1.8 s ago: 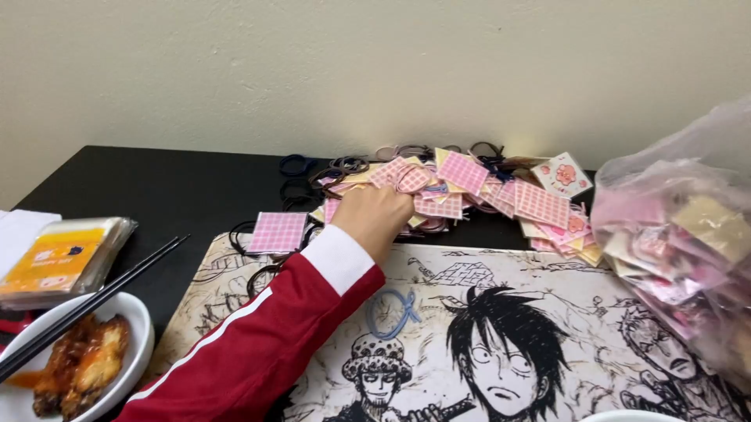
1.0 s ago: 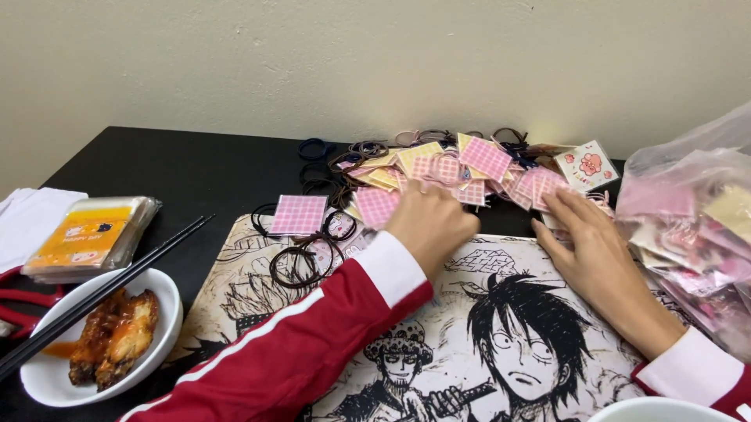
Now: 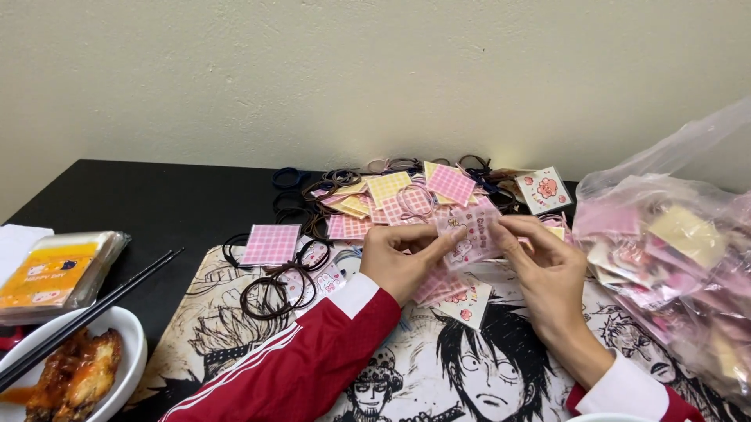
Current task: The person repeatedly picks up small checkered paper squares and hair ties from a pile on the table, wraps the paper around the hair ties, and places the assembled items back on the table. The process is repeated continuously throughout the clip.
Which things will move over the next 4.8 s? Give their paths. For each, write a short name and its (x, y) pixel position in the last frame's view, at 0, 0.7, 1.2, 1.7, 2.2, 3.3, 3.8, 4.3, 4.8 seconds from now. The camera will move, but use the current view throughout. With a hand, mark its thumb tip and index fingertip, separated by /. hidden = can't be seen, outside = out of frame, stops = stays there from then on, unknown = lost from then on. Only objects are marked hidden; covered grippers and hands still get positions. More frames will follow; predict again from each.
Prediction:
pink checkered packet: (469, 234) (464, 241) (459, 264) (468, 243) (468, 248) (467, 256) (459, 253) (458, 254) (440, 228)
left hand: (464, 235)/(455, 235) (466, 246)/(442, 199) (464, 248)/(463, 232) (458, 243)/(466, 252) (468, 259)/(465, 235) (470, 254)/(465, 236) (467, 245)/(463, 235) (465, 245)/(461, 236) (442, 229)/(438, 203)
right hand: (491, 230)/(493, 222) (481, 240)/(490, 205) (481, 245)/(481, 223) (472, 254)/(471, 210) (477, 249)/(481, 215) (485, 243)/(478, 230) (479, 245)/(473, 230) (477, 249)/(473, 230) (478, 223)/(469, 206)

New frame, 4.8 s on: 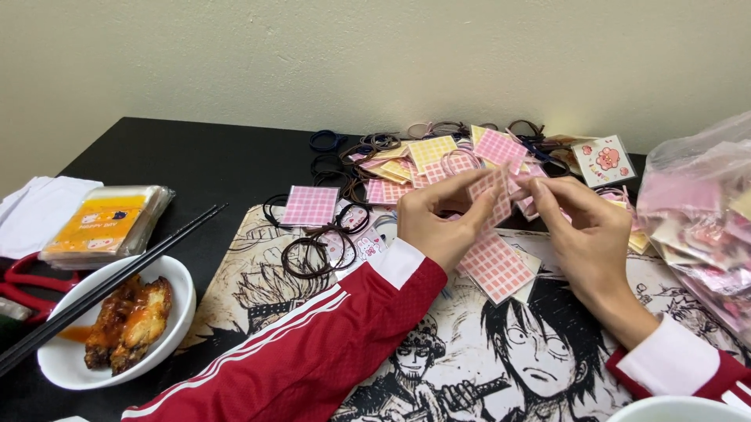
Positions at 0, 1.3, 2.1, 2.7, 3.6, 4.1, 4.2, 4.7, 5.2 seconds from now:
pink checkered packet: (490, 198) (472, 184) (465, 196) (474, 201) (467, 199) (476, 207) (476, 207) (478, 208) (483, 210)
pink hair tie: (460, 164) (503, 189) (527, 225) (536, 225) (529, 221) (541, 232) (541, 232) (532, 226) (536, 216)
left hand: (494, 198)/(492, 170) (482, 191)/(479, 172) (494, 203)/(479, 182) (502, 214)/(485, 190) (491, 220)/(485, 209) (496, 220)/(493, 196) (498, 220)/(494, 195) (496, 224)/(495, 197) (509, 225)/(505, 197)
right hand: (533, 193)/(525, 175) (494, 220)/(496, 211) (513, 234)/(523, 212) (533, 210)/(524, 222) (512, 216)/(500, 222) (499, 229)/(505, 216) (502, 220)/(503, 213) (509, 222)/(513, 212) (509, 219)/(515, 206)

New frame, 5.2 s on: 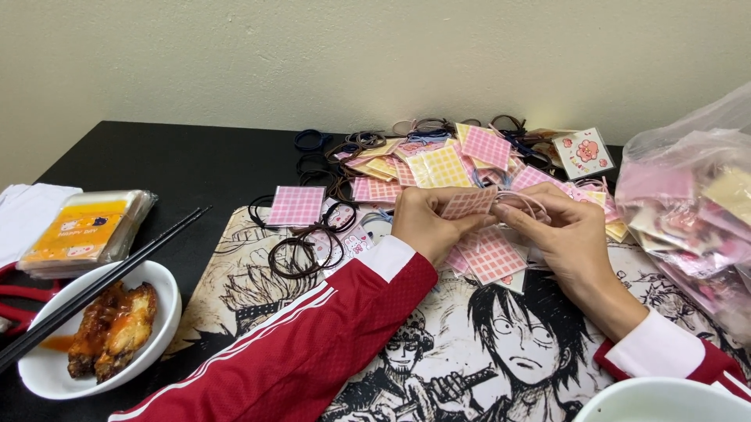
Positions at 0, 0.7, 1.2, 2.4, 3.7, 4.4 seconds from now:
pink checkered packet: (468, 204) (472, 203) (491, 194) (499, 184) (506, 190) (495, 197)
left hand: (494, 218)/(489, 191) (500, 217)/(491, 195) (508, 212)/(498, 191) (480, 189)/(473, 181) (490, 193)/(484, 182) (497, 214)/(490, 193)
right hand: (494, 212)/(499, 199) (502, 202)/(490, 197) (506, 195)/(494, 198) (509, 210)/(495, 205) (500, 225)/(492, 209) (519, 191)/(539, 153)

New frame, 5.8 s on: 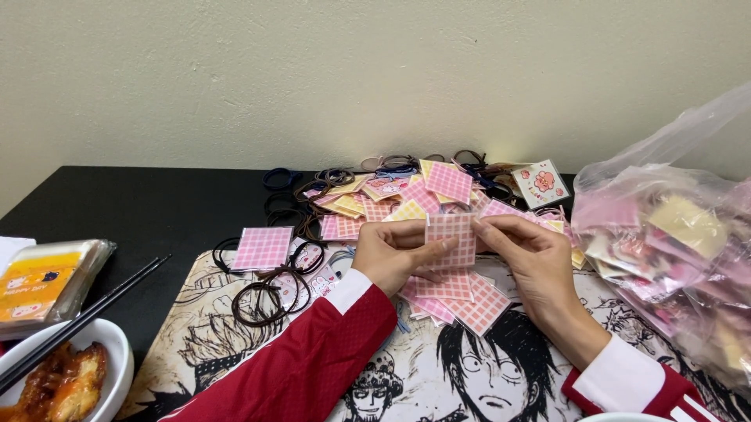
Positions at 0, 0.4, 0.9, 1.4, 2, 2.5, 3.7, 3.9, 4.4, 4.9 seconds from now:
pink checkered packet: (449, 240) (448, 242) (448, 242) (458, 252) outside hidden hidden hidden hidden hidden
pink checkered packet: (444, 285) (444, 285) (444, 285) (444, 285) (454, 284) (447, 275) (465, 222) (501, 229) (465, 234) (463, 252)
yellow checkered packet: (406, 213) (406, 213) (406, 213) (406, 213) (406, 213) (415, 226) (394, 226) stops
left hand: (456, 247)/(451, 227) (454, 245)/(448, 228) (446, 229)/(445, 224) (461, 233)/(462, 220) (482, 307)/(490, 260) (431, 293)/(430, 292) (446, 285)/(468, 249) (472, 216)/(440, 208) (461, 248)/(457, 230) (464, 250)/(468, 240)
right hand: (480, 225)/(478, 220) (478, 230)/(478, 227) (482, 229)/(477, 216) (484, 238)/(485, 251) outside (736, 145)/(731, 121) (471, 251)/(474, 222) (505, 236)/(503, 209) (482, 246)/(486, 209) (476, 254)/(470, 231)

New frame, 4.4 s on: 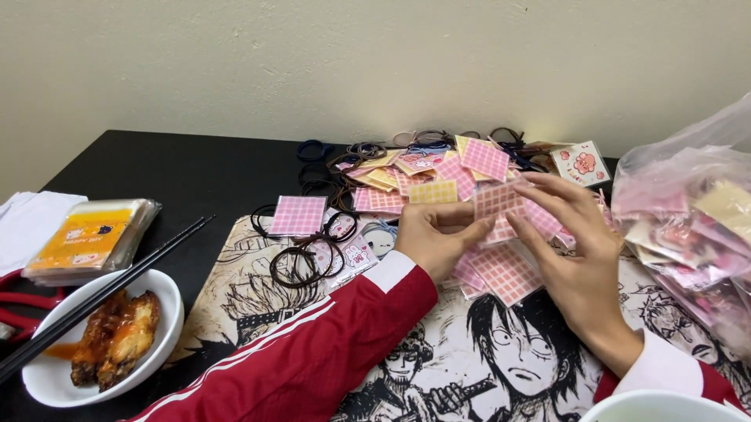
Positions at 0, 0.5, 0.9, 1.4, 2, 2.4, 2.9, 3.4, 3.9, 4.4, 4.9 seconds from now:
pink checkered packet: (500, 211) (496, 230) (491, 231) (499, 235) (499, 226) (478, 223) (463, 219) (461, 220) (457, 218) (456, 215) (445, 214)
light blue hair tie: (494, 196) (494, 196) (494, 196) (494, 196) (494, 196) (494, 196) (494, 196) (491, 209) (493, 212) (495, 213) (536, 191)
left hand: (494, 225)/(490, 208) (497, 227)/(501, 218) (503, 235)/(505, 224) (507, 234)/(510, 223) (496, 237)/(500, 239) (494, 227)/(504, 217) (491, 215)/(492, 221) (497, 217)/(491, 207) (494, 217)/(481, 206) (491, 217)/(482, 207) (477, 212)/(470, 208)
right hand: (517, 224)/(523, 187) (509, 233)/(504, 209) (514, 228)/(510, 210) (518, 225)/(513, 214) (548, 204)/(539, 197) (528, 211)/(517, 211) (541, 205)/(524, 197) (511, 229)/(512, 212) (501, 233)/(501, 223) (498, 236)/(502, 229) (525, 212)/(531, 204)

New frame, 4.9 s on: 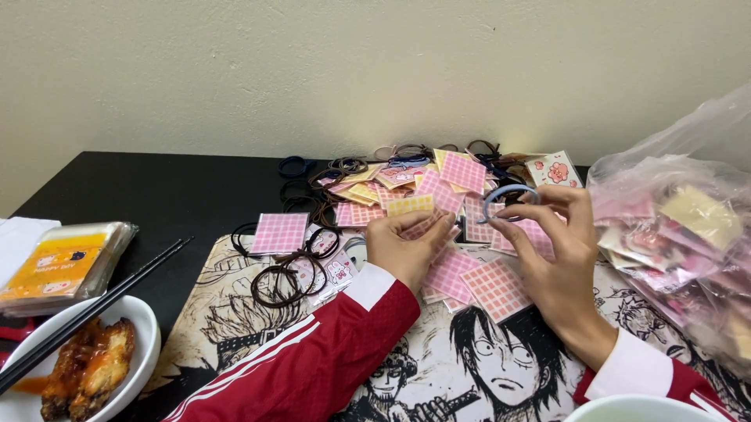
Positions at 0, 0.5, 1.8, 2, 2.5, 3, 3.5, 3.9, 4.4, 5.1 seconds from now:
pink checkered packet: (425, 226) (451, 240) (449, 238) (457, 229) (460, 221) (471, 218) (477, 221) (488, 217) (483, 219) (473, 215)
light blue hair tie: (510, 202) (501, 214) (486, 222) (495, 214) hidden hidden hidden hidden hidden hidden
left hand: (456, 223)/(449, 219) (488, 245)/(480, 229) (483, 253)/(478, 226) (483, 249)/(475, 217) (477, 228)/(469, 219) (476, 219)/(470, 214) (479, 225)/(472, 219) (473, 221)/(461, 212) (468, 221)/(459, 211) (474, 250)/(472, 225)
right hand: (501, 222)/(507, 214) (489, 226)/(497, 218) (476, 236)/(477, 229) (487, 227)/(488, 223) (477, 238)/(472, 237) (477, 241)/(469, 233) (472, 251)/(465, 235) (482, 238)/(479, 221) (479, 254)/(473, 241) (509, 227)/(520, 180)

